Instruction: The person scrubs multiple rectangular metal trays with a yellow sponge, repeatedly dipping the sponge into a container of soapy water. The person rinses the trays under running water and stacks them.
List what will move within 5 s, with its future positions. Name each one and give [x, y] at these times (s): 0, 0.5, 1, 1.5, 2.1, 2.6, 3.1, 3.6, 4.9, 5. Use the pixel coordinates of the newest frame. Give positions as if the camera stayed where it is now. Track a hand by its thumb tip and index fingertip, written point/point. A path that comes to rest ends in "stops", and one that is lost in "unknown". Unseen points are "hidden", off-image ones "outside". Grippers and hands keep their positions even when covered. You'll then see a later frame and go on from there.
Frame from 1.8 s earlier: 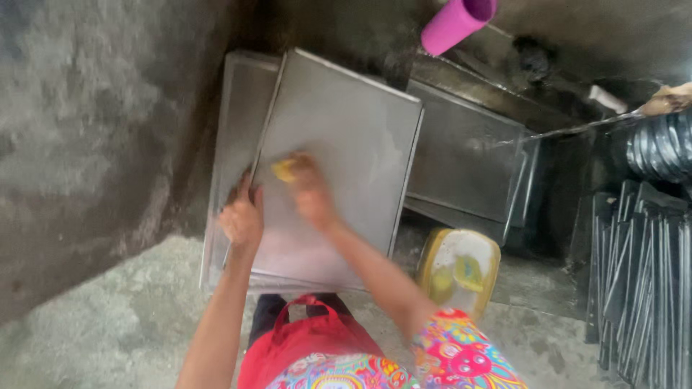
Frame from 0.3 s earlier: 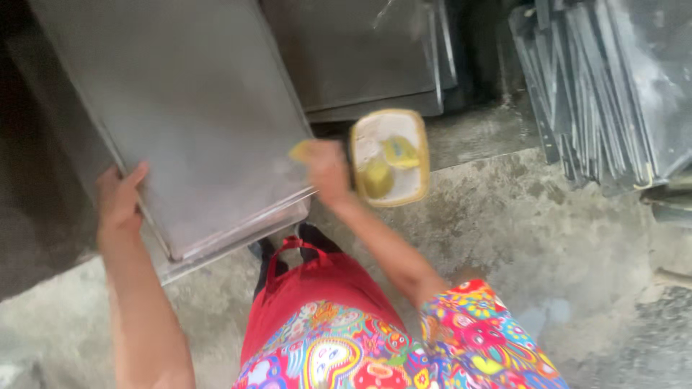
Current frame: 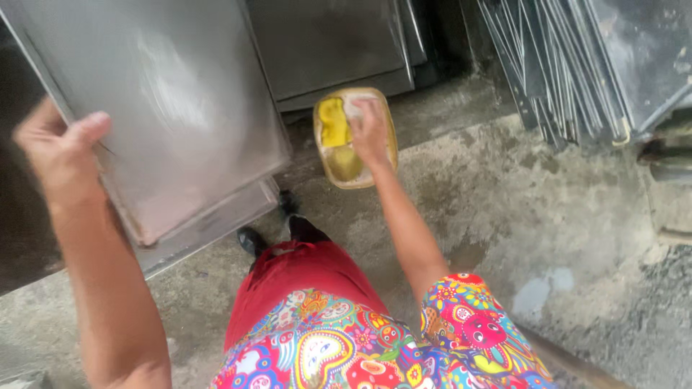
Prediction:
rectangular metal tray: [146, 70] [382, 13] [346, 9] stops
rectangular metal tray: [211, 227] [211, 227] [211, 227] [211, 227] [211, 227] [211, 227] [211, 227] [211, 227] [177, 89] [182, 93]
yellow scouring sponge: [345, 163] [336, 175] [388, 143] [304, 103] [217, 124] [217, 124] [217, 108] [217, 108] [143, 99] [199, 65]
left hand: [100, 122]/[91, 95] [344, 60]/[361, 51] [350, 61]/[360, 31] [217, 77]/[216, 61] [217, 103]/[207, 84] [209, 102]/[197, 83] [208, 101]/[195, 81] [203, 101]/[191, 82] [120, 138]/[92, 133] [126, 135]/[90, 131]
right hand: [354, 111]/[354, 102] [324, 186]/[316, 161] [392, 155]/[372, 126] [313, 134]/[302, 103] [290, 73]/[287, 67] [281, 68]/[278, 65] [288, 53]/[286, 52] [286, 45]/[286, 47] [177, 102]/[161, 80] [200, 77]/[184, 53]

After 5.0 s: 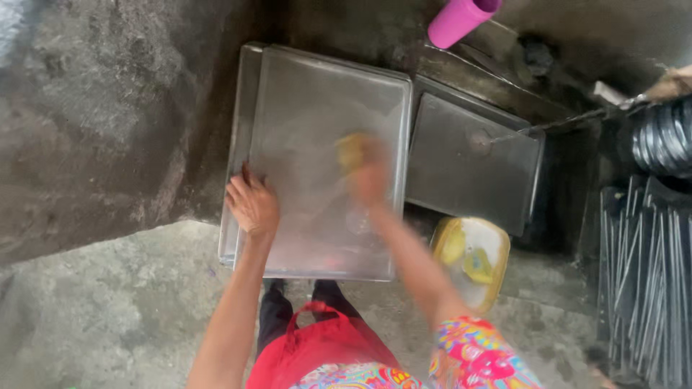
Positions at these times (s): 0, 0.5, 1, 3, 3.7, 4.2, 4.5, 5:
rectangular metal tray: [327, 164] [329, 166] [337, 172] [363, 177] [366, 175] [364, 178] [362, 178] [366, 183]
yellow scouring sponge: [355, 152] [294, 136] [399, 207] [414, 119] [349, 68] [335, 86] [309, 157] [361, 176]
left hand: [267, 180]/[244, 163] [253, 180]/[244, 163] [263, 195]/[256, 186] [310, 194]/[292, 175] [316, 196]/[292, 174] [316, 196]/[292, 173] [311, 193]/[291, 171] [293, 175]/[290, 175]
right hand: [347, 159]/[350, 138] [293, 144]/[281, 133] [351, 213]/[356, 199] [401, 118]/[395, 114] [358, 70]/[353, 59] [340, 80]/[332, 63] [317, 149]/[306, 132] [364, 192]/[354, 178]

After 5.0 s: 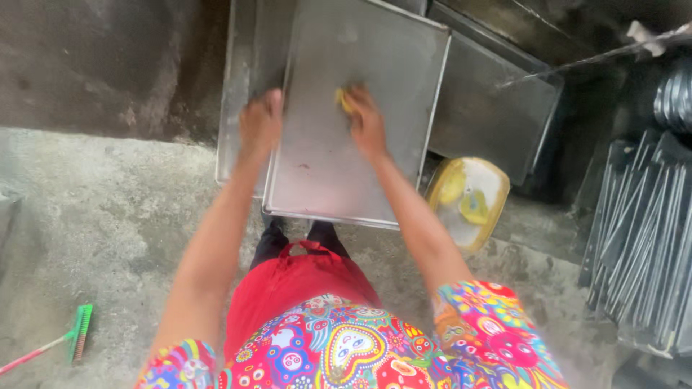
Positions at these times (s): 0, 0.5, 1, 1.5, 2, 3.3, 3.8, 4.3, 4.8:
rectangular metal tray: [355, 111] [360, 112] [357, 114] [347, 122] [355, 109] [339, 76] [440, 77] [479, 106] [479, 106]
yellow scouring sponge: [349, 100] [402, 139] [363, 197] [401, 78] [352, 175] [417, 220] [456, 228] [447, 220] [293, 192]
left hand: [278, 98]/[276, 100] [285, 102]/[289, 82] [285, 87]/[287, 73] [280, 114]/[292, 98] [285, 105]/[292, 92] [273, 115]/[246, 70] [395, 85]/[399, 51] [430, 225]/[448, 208] [275, 193]/[271, 183]
right hand: [352, 118]/[341, 102] [403, 151]/[399, 135] [354, 204]/[356, 184] [389, 79]/[402, 58] [334, 194]/[344, 172] [421, 233]/[437, 196] [457, 235]/[475, 207] [442, 216]/[451, 203] [277, 200]/[290, 169]

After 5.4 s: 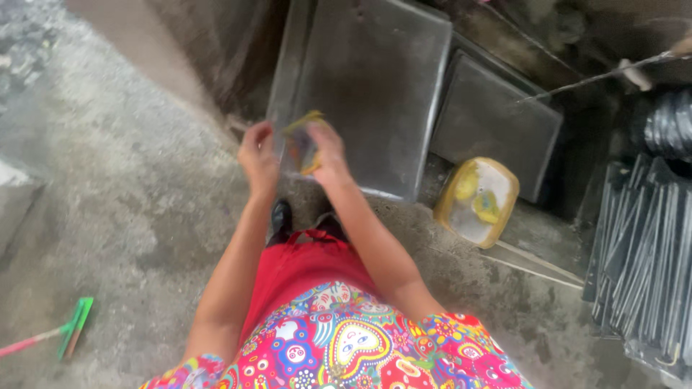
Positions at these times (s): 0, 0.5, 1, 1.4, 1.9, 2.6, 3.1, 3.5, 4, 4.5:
rectangular metal tray: [370, 92] [369, 64] [368, 61] [380, 99] stops
yellow scouring sponge: [466, 182] [466, 182] [466, 182] [466, 182] [466, 182] [466, 182] [466, 182] [466, 182] [485, 189] [505, 197]
yellow scouring sponge: [304, 144] [415, 43] [324, 26] [315, 136] [303, 147] [278, 157] [286, 148] [412, 150] [469, 175] [490, 200]
left hand: [269, 134]/[265, 121] [302, 122]/[287, 103] [298, 121]/[285, 103] [272, 113]/[268, 103] [282, 139]/[310, 135] [266, 157]/[253, 149] [243, 137]/[218, 117] [379, 182]/[385, 146] [446, 197]/[461, 180] [459, 194]/[479, 183]
right hand: [311, 122]/[308, 116] [406, 45]/[418, 34] [315, 46]/[318, 18] [316, 152]/[309, 129] [315, 147]/[307, 129] [288, 160]/[272, 134] [287, 150]/[276, 126] [412, 155]/[411, 140] [442, 189]/[461, 162] [486, 205]/[508, 182]

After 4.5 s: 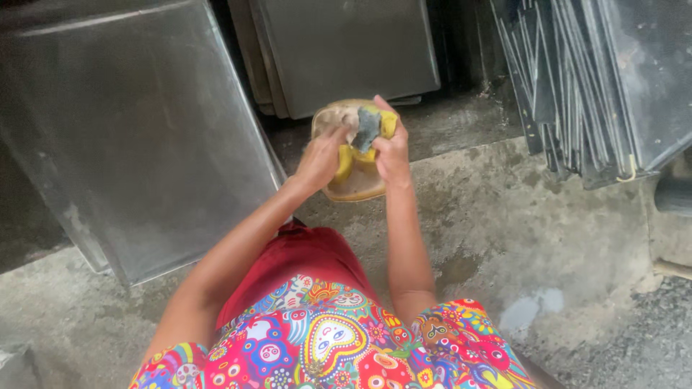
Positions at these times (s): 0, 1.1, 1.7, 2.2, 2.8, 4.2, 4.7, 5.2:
rectangular metal tray: [141, 135] [169, 71] [158, 67] [210, 97] [183, 96] [218, 66] [239, 85] [241, 99]
yellow scouring sponge: [373, 126] [226, 22] [163, 39] [174, 174] [167, 95] outside [287, 75] [318, 161]
left hand: [331, 149]/[345, 125] [140, 136]/[124, 116] [141, 132]/[125, 125] [157, 133]/[153, 131] [122, 103]/[121, 87] [196, 118]/[170, 100] [186, 129]/[179, 107] [166, 124]/[154, 112]
right hand: [369, 142]/[374, 106] [250, 41]/[247, 17] [182, 94]/[163, 70] [203, 181]/[196, 155] [186, 116]/[195, 81] outside [267, 120]/[260, 103] [333, 172]/[323, 153]

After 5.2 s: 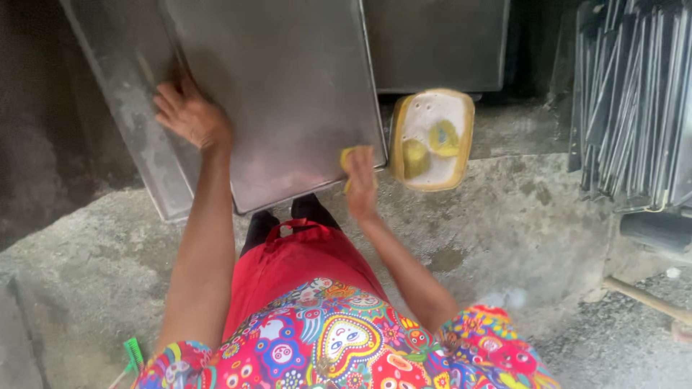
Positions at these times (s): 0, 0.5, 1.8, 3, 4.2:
rectangular metal tray: [283, 81] [273, 68] [345, 8] [424, 38] [424, 38]
yellow scouring sponge: [355, 164] [276, 54] [406, 143] stops
yellow scouring sponge: [414, 158] [414, 158] [383, 178] [347, 114] [294, 80]
left hand: [189, 87]/[179, 70] [194, 94]/[188, 76] [286, 26]/outside [325, 167]/[322, 136] [206, 179]/[202, 154]
right hand: [355, 171]/[351, 152] [277, 55]/[275, 24] [365, 190]/[378, 158] [351, 125]/[357, 90] [229, 172]/[225, 169]

